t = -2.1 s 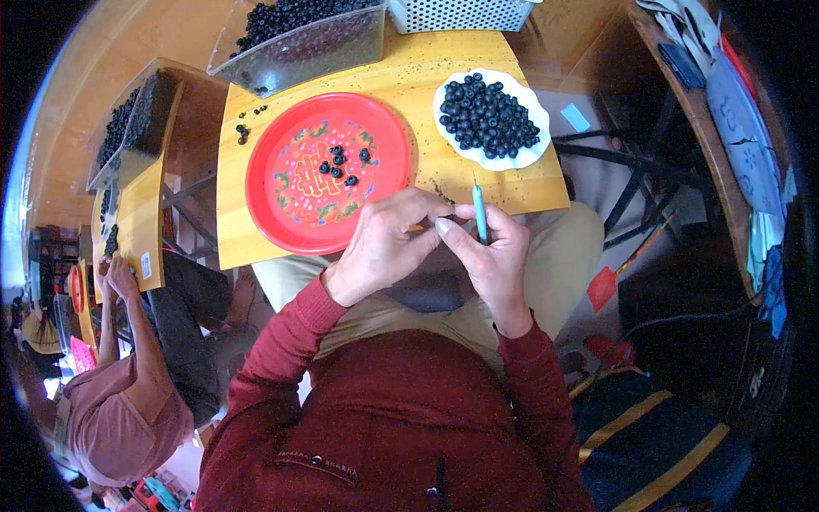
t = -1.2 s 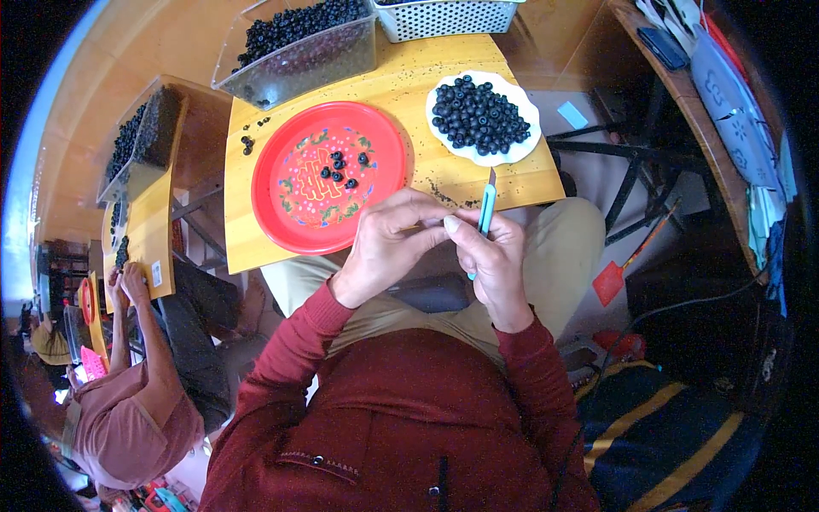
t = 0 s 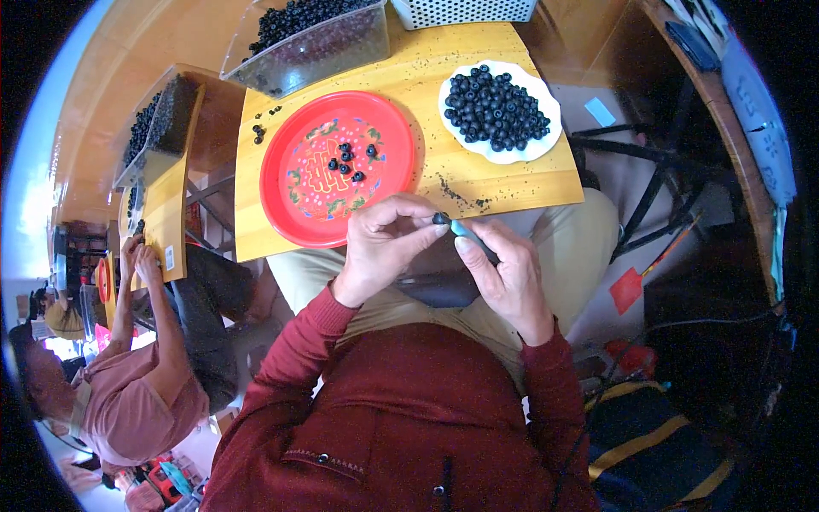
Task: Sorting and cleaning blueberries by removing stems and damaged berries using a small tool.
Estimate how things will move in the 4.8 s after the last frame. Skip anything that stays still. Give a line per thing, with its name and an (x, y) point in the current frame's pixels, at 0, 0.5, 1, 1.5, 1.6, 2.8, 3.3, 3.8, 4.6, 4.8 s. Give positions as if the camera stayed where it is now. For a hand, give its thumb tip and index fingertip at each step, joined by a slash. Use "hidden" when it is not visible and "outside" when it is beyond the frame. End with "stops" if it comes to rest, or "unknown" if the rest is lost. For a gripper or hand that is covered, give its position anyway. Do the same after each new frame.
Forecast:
teal utility knife: (467, 234) (470, 238) (480, 235) (478, 251) (476, 250) (494, 249) (476, 256) (473, 233) (481, 230) (480, 231)
dark blueberry: (440, 219) (441, 221) (437, 244) (441, 233) (442, 233) (439, 259) (456, 265) (405, 218) (344, 169) (341, 167)
left hand: (438, 229)/(432, 214) (439, 231)/(428, 217) (435, 252)/(398, 254) (439, 243)/(401, 245) (440, 243)/(402, 245) (436, 267)/(391, 267) (451, 273)/(415, 274) (403, 229)/(385, 226) (359, 175)/(349, 161) (351, 177)/(343, 163)
right hand: (462, 240)/(462, 226) (468, 245)/(468, 228) (476, 245)/(471, 230) (476, 260)/(474, 242) (476, 260)/(474, 242) (498, 258)/(486, 244) (463, 272)/(463, 277) (461, 243)/(464, 263) (470, 239)/(475, 258) (469, 240)/(474, 259)

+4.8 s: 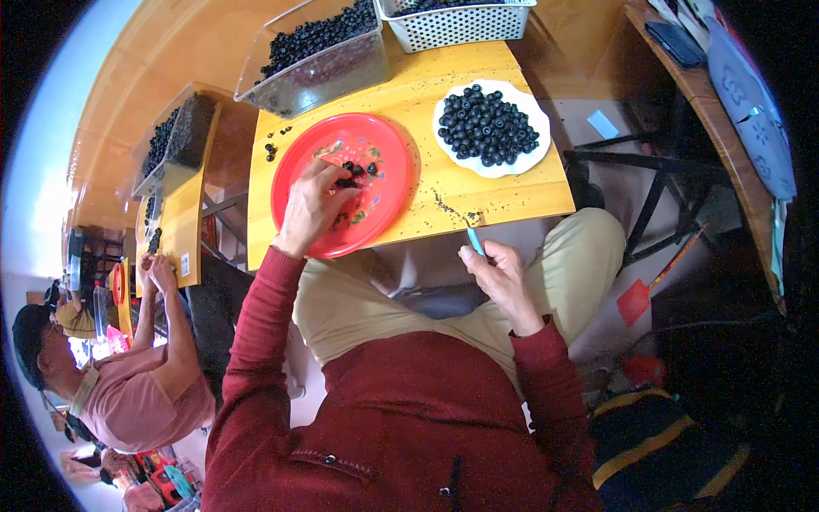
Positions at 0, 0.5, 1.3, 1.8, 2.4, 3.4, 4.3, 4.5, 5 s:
teal utility knife: (475, 242) (491, 245) (492, 243) (489, 244) (486, 243) (492, 252) (482, 208) (487, 204) (472, 218)
dark blueberry: hidden hidden hidden hidden hidden (462, 162) (446, 199) stops
left hand: (354, 193)/(347, 180) (391, 169)/(389, 157) (455, 173)/(459, 155) (459, 172)/(462, 155) (457, 170)/(462, 160) (460, 177)/(465, 165) (434, 203)/(445, 195) (434, 207)/(444, 198) (427, 199)/(440, 194)
right hand: (464, 251)/(470, 269) (478, 253)/(482, 268) (479, 247)/(486, 265) (475, 249)/(476, 256) (473, 245)/(481, 262) (477, 249)/(484, 264) (454, 207)/(454, 202) (458, 206)/(451, 201) (458, 217)/(461, 200)

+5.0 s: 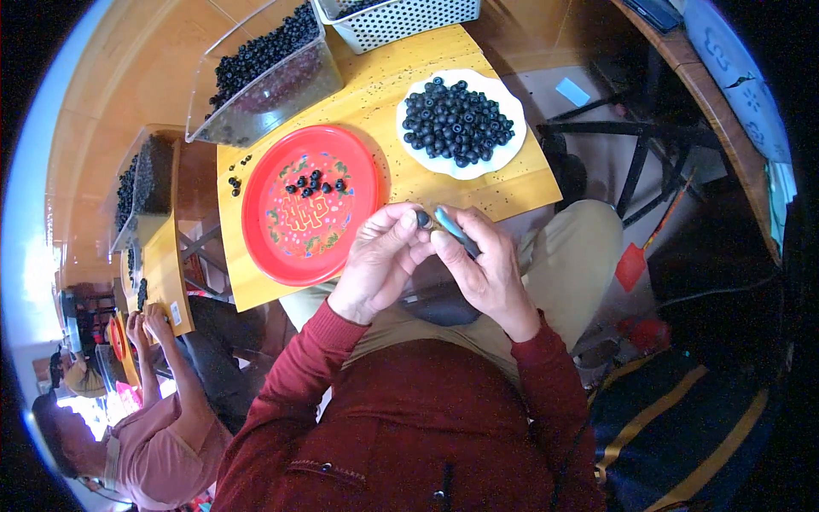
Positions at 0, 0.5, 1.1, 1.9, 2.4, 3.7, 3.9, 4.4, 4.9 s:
teal utility knife: (454, 230) (443, 235) (475, 210) (465, 220) (481, 221) stops
dark blueberry: (421, 218) (418, 218) (404, 227) (320, 200) hidden (311, 207) stops
left hand: (403, 217)/(417, 209) (401, 219)/(412, 210) (388, 228)/(400, 221) (321, 204)/(315, 193) (397, 154)/(392, 136) (409, 156)/(413, 145) (411, 157)/(417, 145) (427, 166)/(422, 152) (420, 168)/(421, 152)
right hand: (439, 233)/(440, 212) (441, 237)/(436, 214) (482, 212)/(472, 200) (468, 226)/(460, 217) (486, 226)/(474, 218) (492, 229)/(481, 221) stops

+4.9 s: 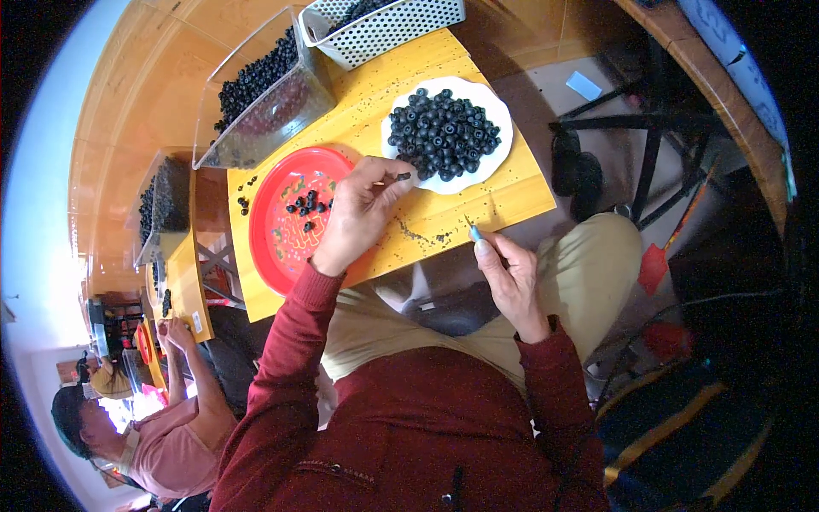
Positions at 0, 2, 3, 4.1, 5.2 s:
teal utility knife: (476, 236) (424, 271) (433, 274) (510, 235) (458, 249)
dark blueberry: (403, 177) (406, 253) (413, 257) (386, 294) (382, 274)
left hand: (406, 185)/(407, 168) (389, 258)/(398, 246) (397, 259)/(409, 251) (366, 293)/(379, 284) (370, 277)/(372, 268)
right hand: (478, 244)/(472, 238) (423, 277)/(425, 245) (435, 280)/(435, 253) (498, 248)/(496, 226) (444, 259)/(443, 248)

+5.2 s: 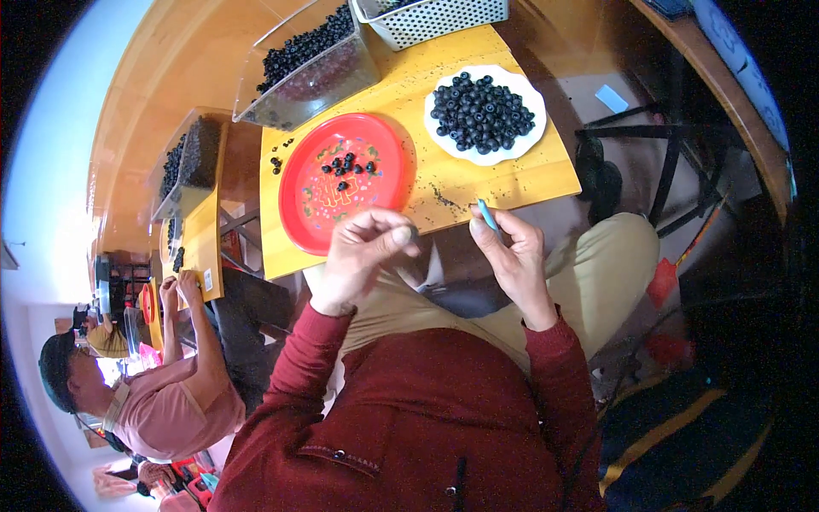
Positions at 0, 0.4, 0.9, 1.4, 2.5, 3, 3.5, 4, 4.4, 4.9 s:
teal utility knife: (488, 216) (487, 217) (505, 218) (508, 221) (475, 220) (463, 229) (442, 241) (442, 243) (512, 212) (477, 230)
dark blueberry: (412, 233) (356, 171) (346, 178) stops
dark blueberry: hidden hidden hidden hidden (439, 216) (412, 225) (404, 223) (409, 228) (397, 259) (406, 236)
left hand: (401, 232)/(403, 224) (357, 180)/(353, 173) (450, 169)/(453, 146) (446, 164)/(456, 151) (430, 216)/(442, 205) (408, 225)/(420, 213) (399, 222)/(412, 213) (404, 226)/(415, 217) (393, 246)/(404, 236) (398, 233)/(409, 228)
right hand: (474, 222)/(472, 215) (475, 223)/(474, 215) (491, 220)/(489, 214) (493, 222)/(492, 217) (450, 225)/(453, 212) (444, 233)/(447, 217) (431, 246)/(441, 219) (436, 249)/(443, 222) (497, 224)/(498, 207) (473, 239)/(475, 220)

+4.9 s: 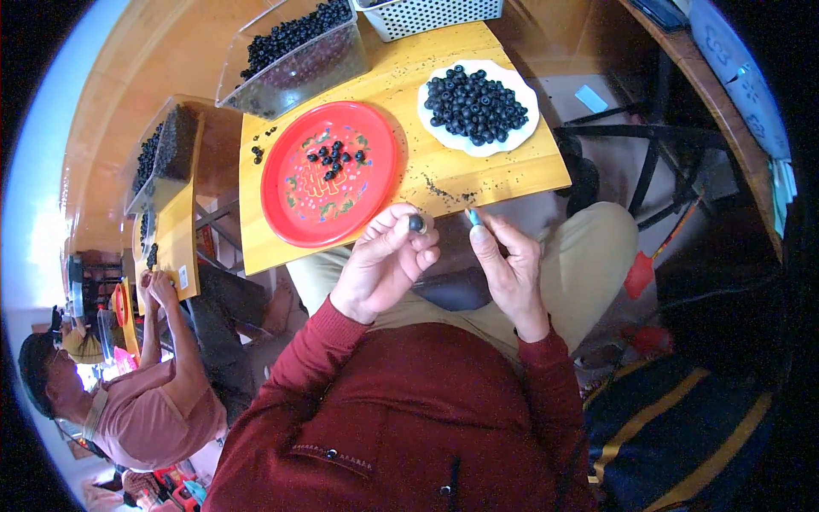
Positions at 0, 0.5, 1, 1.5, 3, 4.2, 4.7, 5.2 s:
teal utility knife: (476, 220) (474, 217) (479, 219) (483, 221) (514, 212) (487, 220) (484, 220) (458, 232)
dark blueberry: (416, 223) (343, 176) hidden hidden (345, 174) stops
dark blueberry: hidden hidden hidden hidden (466, 202) (447, 221) (439, 224) (436, 221)
left hand: (400, 222)/(412, 216) (342, 186)/(338, 176) (396, 158)/(394, 143) (433, 129)/(428, 111) (463, 210)/(462, 196) (447, 231)/(442, 217) (438, 234)/(432, 219) (434, 234)/(429, 216)
right hand: (474, 229)/(472, 210) (476, 226)/(472, 212) (479, 228)/(474, 216) (484, 227)/(478, 218) (484, 210)/(476, 205) (455, 220)/(454, 219) (457, 218)/(448, 218) (454, 236)/(454, 221)

